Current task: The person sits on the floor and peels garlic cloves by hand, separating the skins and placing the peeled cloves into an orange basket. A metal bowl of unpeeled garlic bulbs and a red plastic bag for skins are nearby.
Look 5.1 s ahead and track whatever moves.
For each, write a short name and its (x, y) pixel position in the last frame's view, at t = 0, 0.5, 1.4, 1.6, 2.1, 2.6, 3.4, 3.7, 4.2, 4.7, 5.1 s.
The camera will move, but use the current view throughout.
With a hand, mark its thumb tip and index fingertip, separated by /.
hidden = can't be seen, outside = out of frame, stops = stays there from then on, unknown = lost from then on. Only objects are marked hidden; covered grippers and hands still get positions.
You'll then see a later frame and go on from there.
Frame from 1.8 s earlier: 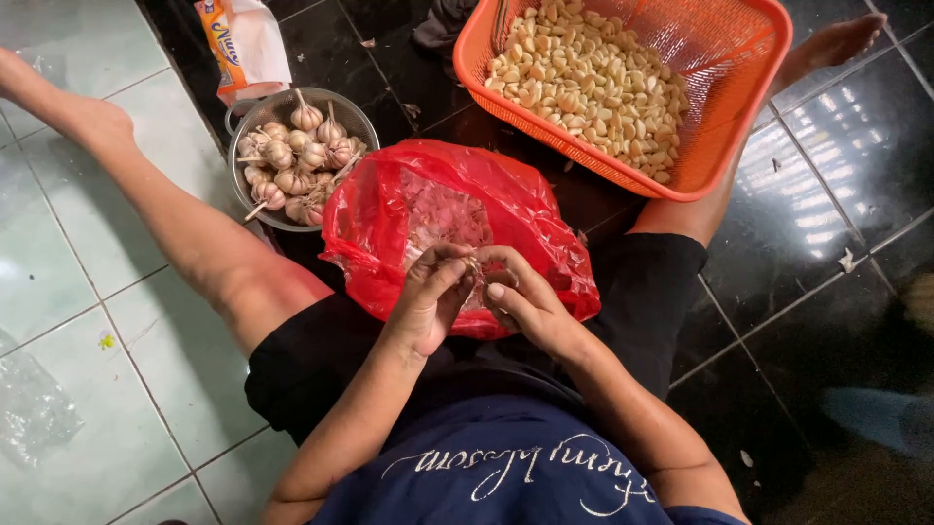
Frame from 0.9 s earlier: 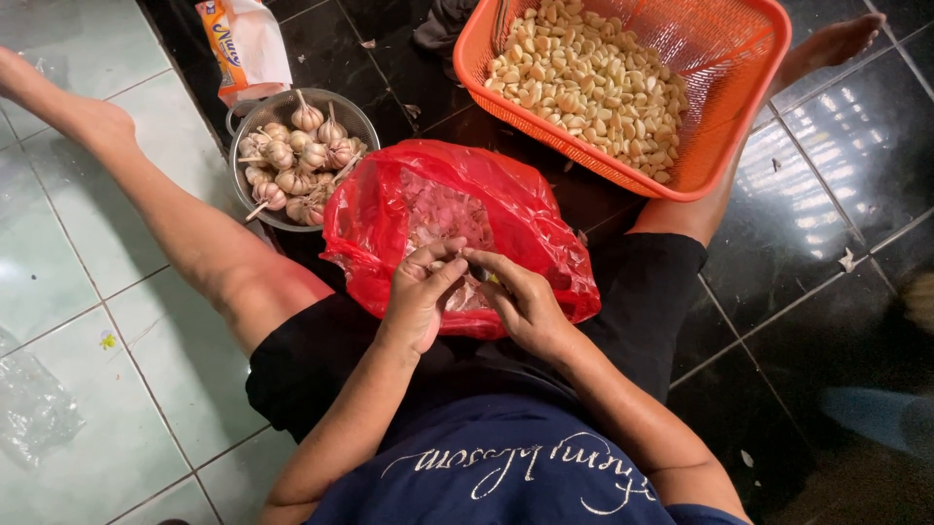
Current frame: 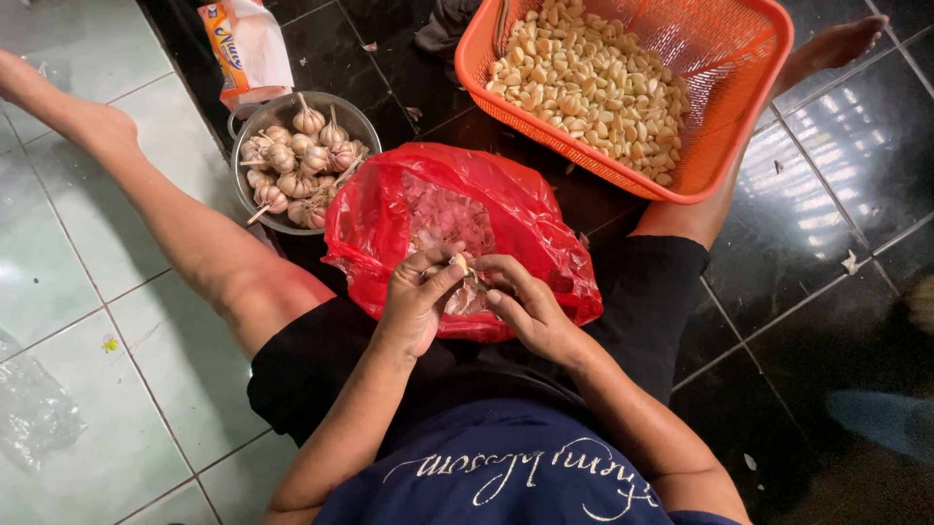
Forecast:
small knife with yellow handle: (502, 295) (509, 289) (517, 307) (518, 305) (530, 322) (524, 327) (529, 318) (531, 323) (548, 304) (545, 315) (510, 299)
garlic clove: (460, 264) (466, 258) (469, 260) (473, 263) (466, 260) (469, 264) (451, 259) (465, 268) (461, 262) (516, 21) hidden
left hand: (460, 270)/(456, 247) (474, 274)/(465, 253) (472, 267)/(463, 256) (475, 273)/(468, 260) (469, 268)/(463, 254) (477, 276)/(466, 254) (454, 258)/(460, 246) (471, 275)/(459, 241) (468, 269)/(469, 248) (523, 88)/(502, 35) (434, 225)/(435, 198)
right hand: (483, 292)/(467, 263) (489, 278)/(475, 254) (498, 280)/(481, 254) (500, 275)/(484, 258) (499, 283)/(479, 251) (491, 282)/(474, 260) (502, 271)/(490, 249) (499, 276)/(483, 259) (533, 241)/(526, 221) (529, 252)/(517, 237) (482, 265)/(480, 257)

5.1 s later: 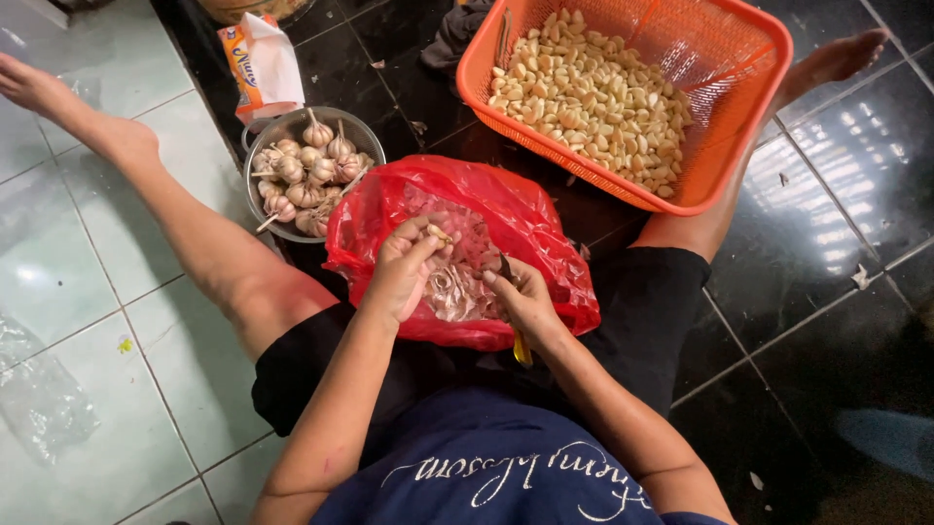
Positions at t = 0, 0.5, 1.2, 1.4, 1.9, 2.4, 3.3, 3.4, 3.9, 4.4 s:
small knife with yellow handle: (514, 311) (514, 297) (522, 301) (526, 322) (522, 321) (506, 307) (531, 299) (537, 306) (537, 321) (522, 319)
garlic clove: (438, 233) (467, 272) (467, 274) (447, 267) (452, 266) (471, 275) (491, 287) (461, 272) (447, 273) (448, 274)
left hand: (440, 237)/(441, 211) (471, 279)/(469, 266) (469, 280)/(466, 262) (452, 272)/(446, 255) (451, 271)/(444, 259) (473, 280)/(469, 267) (490, 291)/(485, 283) (461, 278)/(460, 267) (451, 276)/(454, 265) (452, 278)/(452, 272)
right hand: (487, 276)/(485, 269) (481, 255)/(481, 255) (494, 255)/(485, 241) (499, 278)/(484, 263) (487, 285)/(477, 261) (476, 286)/(466, 262) (515, 243)/(509, 228) (510, 257)/(511, 232) (505, 283)/(497, 257) (490, 292)/(485, 277)

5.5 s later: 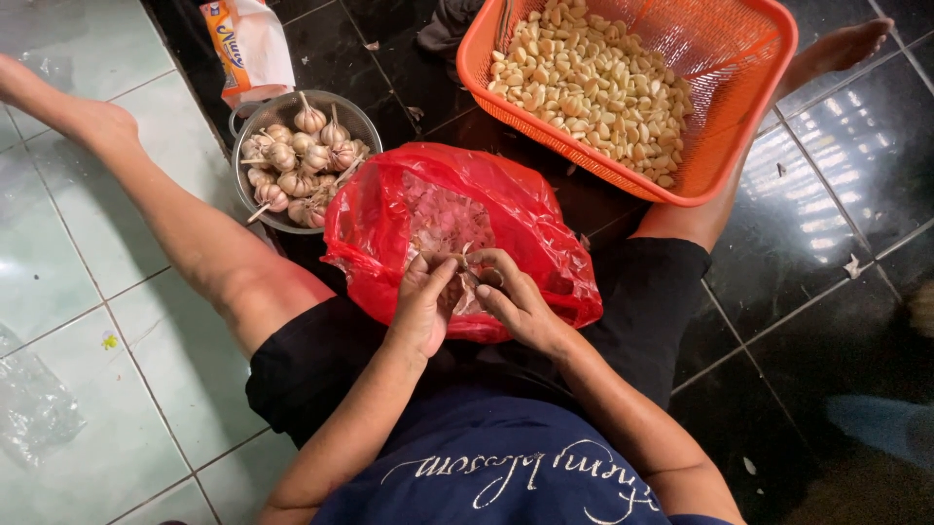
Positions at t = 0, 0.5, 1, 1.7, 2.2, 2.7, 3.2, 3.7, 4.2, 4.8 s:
small knife with yellow handle: (508, 302) (516, 316) (509, 308) (506, 305) (499, 296) (509, 309) (531, 311) (517, 314) stops
left hand: (460, 259)/(452, 260) (468, 265)/(456, 264) (457, 260)/(452, 249) (458, 260)/(462, 266) (463, 258)/(463, 270) (458, 256)/(463, 254) (464, 271)/(465, 241) (460, 264)/(456, 240) stops
right hand: (478, 287)/(468, 264) (488, 273)/(480, 259) (490, 287)/(479, 260) (486, 289)/(470, 266) (480, 285)/(467, 259) (489, 279)/(476, 261) (503, 266)/(494, 237) (484, 284)/(471, 258) (482, 281)/(469, 262) (488, 276)/(475, 258)

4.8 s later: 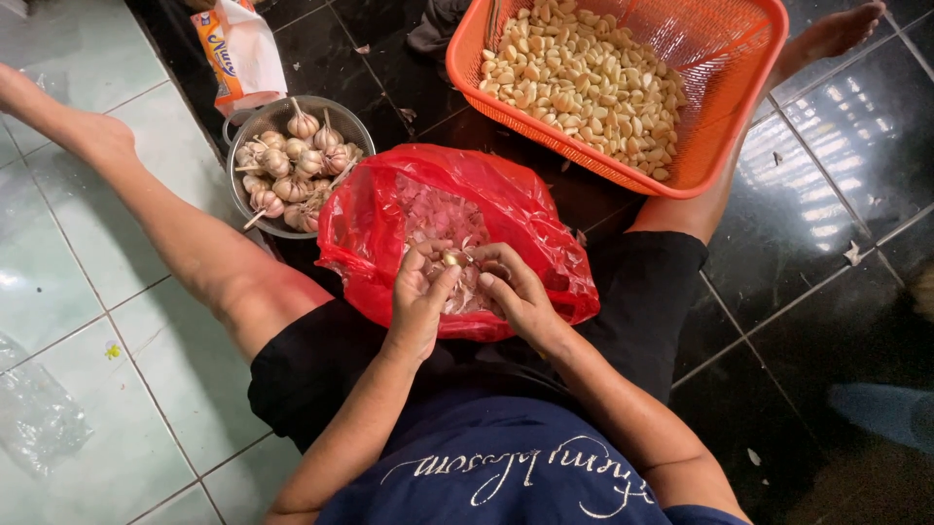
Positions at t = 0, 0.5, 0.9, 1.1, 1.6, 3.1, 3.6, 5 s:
small knife with yellow handle: (512, 306) (514, 320) (517, 322) (518, 320) (525, 317) (513, 297) (498, 276) (524, 306)
garlic clove: (450, 260) (453, 263) (454, 261) (452, 259) (426, 247) hidden hidden hidden
left hand: (459, 266)/(448, 242) (457, 270)/(447, 252) (457, 267)/(453, 254) (463, 267)/(454, 253) (426, 253)/(428, 234) (466, 257)/(464, 242) (462, 265)/(461, 258) (455, 260)/(454, 250)
right hand: (482, 274)/(470, 256) (475, 286)/(460, 248) (485, 272)/(468, 252) (480, 274)/(464, 255) (501, 262)/(489, 239) (474, 256)/(470, 250) (480, 270)/(473, 258) (498, 259)/(494, 226)

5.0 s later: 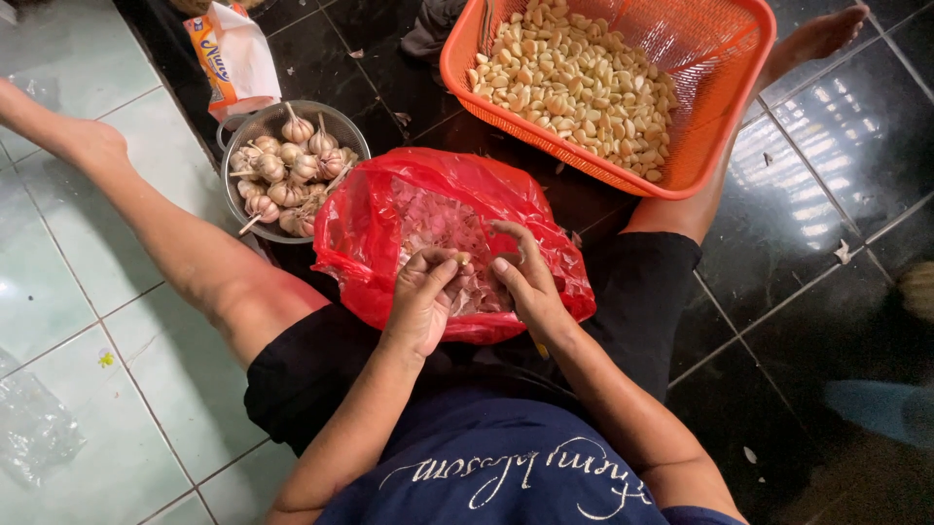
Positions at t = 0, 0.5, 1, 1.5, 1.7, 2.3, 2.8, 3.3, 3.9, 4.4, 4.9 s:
small knife with yellow handle: (524, 308) (510, 304) (521, 315) (501, 296) (523, 313) (525, 306) (497, 294) (502, 294) (514, 306) (528, 310) (513, 322)
left hand: (455, 262)/(453, 253) (456, 262)/(453, 255) (459, 262)/(455, 253) (462, 265)/(457, 257) (474, 270)/(470, 259) (459, 264)/(458, 250) (457, 254)/(453, 260) (458, 257)/(452, 267) (463, 262)/(462, 249) (468, 274)/(465, 250) (458, 265)/(459, 247)
right hand: (498, 261)/(493, 229) (477, 279)/(469, 258) (494, 270)/(482, 250) (479, 277)/(472, 258) (492, 262)/(480, 251) (494, 262)/(488, 243) (470, 285)/(465, 258) (471, 290)/(468, 262) (489, 281)/(478, 251) (504, 263)/(491, 246) (489, 279)/(473, 260)

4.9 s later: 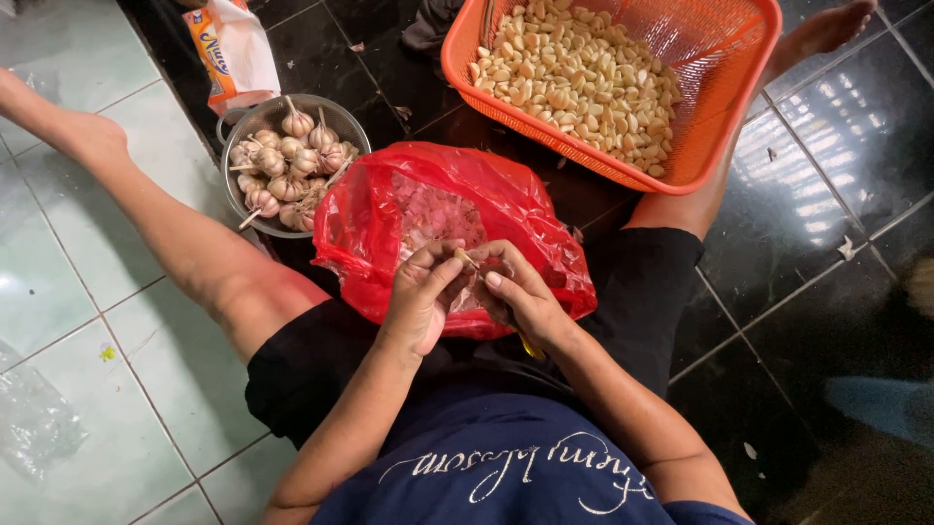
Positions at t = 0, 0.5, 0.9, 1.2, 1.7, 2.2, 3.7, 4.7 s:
small knife with yellow handle: (515, 318) (509, 307) (507, 323) (505, 304) (516, 313) (518, 321) (522, 306) (519, 290)
left hand: (460, 261)/(461, 242) (462, 258)/(461, 245) (462, 261)/(458, 242) (467, 265)/(459, 242) (460, 267)/(453, 254) (462, 266)/(455, 256) (465, 289)/(474, 247) (276, 160)/(269, 154)
right hand: (491, 275)/(475, 256) (487, 274)/(471, 257) (489, 272)/(475, 258) (485, 274)/(471, 258) (485, 281)/(476, 251) (493, 263)/(481, 248) (500, 263)/(503, 255) (503, 265)/(491, 265)

